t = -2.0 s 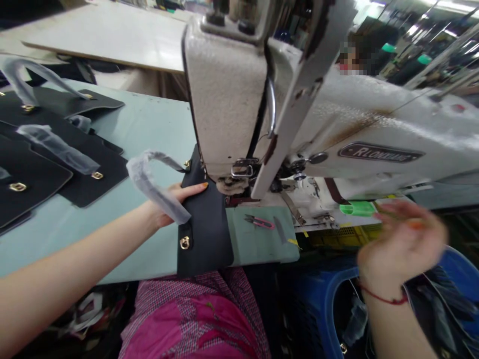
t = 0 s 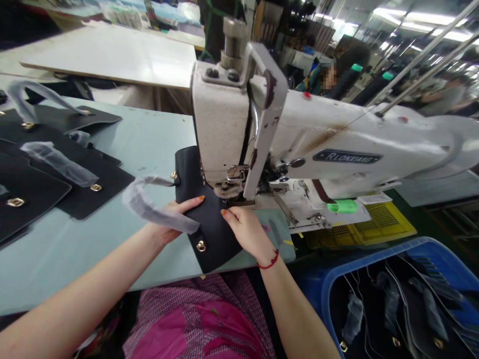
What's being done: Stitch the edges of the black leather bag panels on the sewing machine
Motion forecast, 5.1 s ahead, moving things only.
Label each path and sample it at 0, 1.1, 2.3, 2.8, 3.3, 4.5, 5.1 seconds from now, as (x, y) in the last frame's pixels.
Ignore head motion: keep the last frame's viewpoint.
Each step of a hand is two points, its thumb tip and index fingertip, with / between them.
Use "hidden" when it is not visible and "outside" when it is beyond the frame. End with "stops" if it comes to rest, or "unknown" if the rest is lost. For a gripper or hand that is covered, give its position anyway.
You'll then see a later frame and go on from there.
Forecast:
black leather bag panel with wrapped handle: (205, 209) (205, 214) (201, 209) (204, 210) (203, 211) (200, 203) (192, 195)
left hand: (205, 203)/(207, 194) (214, 215)/(213, 205) (209, 177)/(212, 175) (184, 247)/(201, 222) (214, 228)/(214, 228) (216, 220)/(211, 236) (215, 205)/(204, 219)
right hand: (223, 210)/(227, 226) (234, 203)/(241, 217) (222, 217)/(217, 226) (224, 227)/(213, 227) (235, 229)/(224, 243) (224, 218)/(222, 232) (222, 215)/(216, 224)

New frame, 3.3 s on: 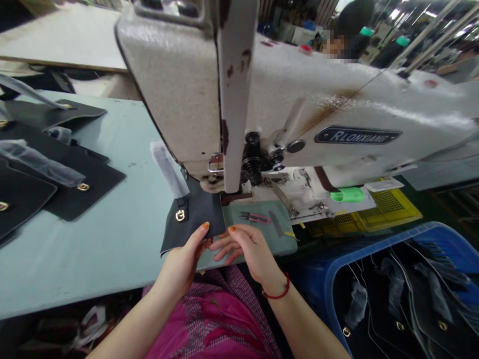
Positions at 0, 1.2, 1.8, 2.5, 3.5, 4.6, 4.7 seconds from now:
black leather bag panel with wrapped handle: (195, 207) (191, 199) (182, 191) (177, 188) (168, 212) (157, 227) (160, 224)
left hand: (208, 224)/(209, 224) (210, 216)/(206, 232) (208, 200)/(198, 215) (207, 193)/(197, 207) (170, 281)/(159, 253) (202, 233)/(198, 192) (202, 229)/(197, 190)
right hand: (229, 225)/(219, 240) (217, 213)/(217, 228) (217, 210)/(211, 220) (218, 232)/(216, 240) (218, 202)/(217, 221) (215, 199)/(227, 215) (215, 197)/(229, 214)

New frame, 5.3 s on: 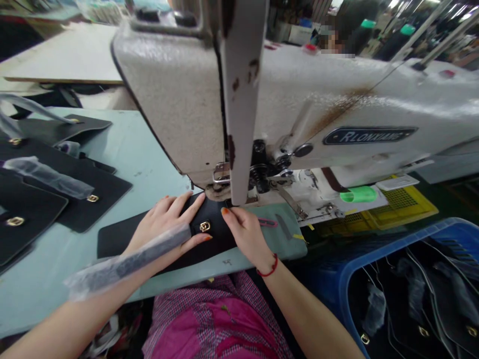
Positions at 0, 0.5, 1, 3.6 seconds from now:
black leather bag panel with wrapped handle: (168, 231) (162, 237) (165, 228) (149, 218)
left hand: (209, 233)/(203, 195) (206, 237)/(203, 200) (202, 225)/(203, 194) unknown
right hand: (226, 212)/(234, 230) (226, 215)/(236, 233) (223, 206)/(234, 224) (225, 208)/(218, 225)

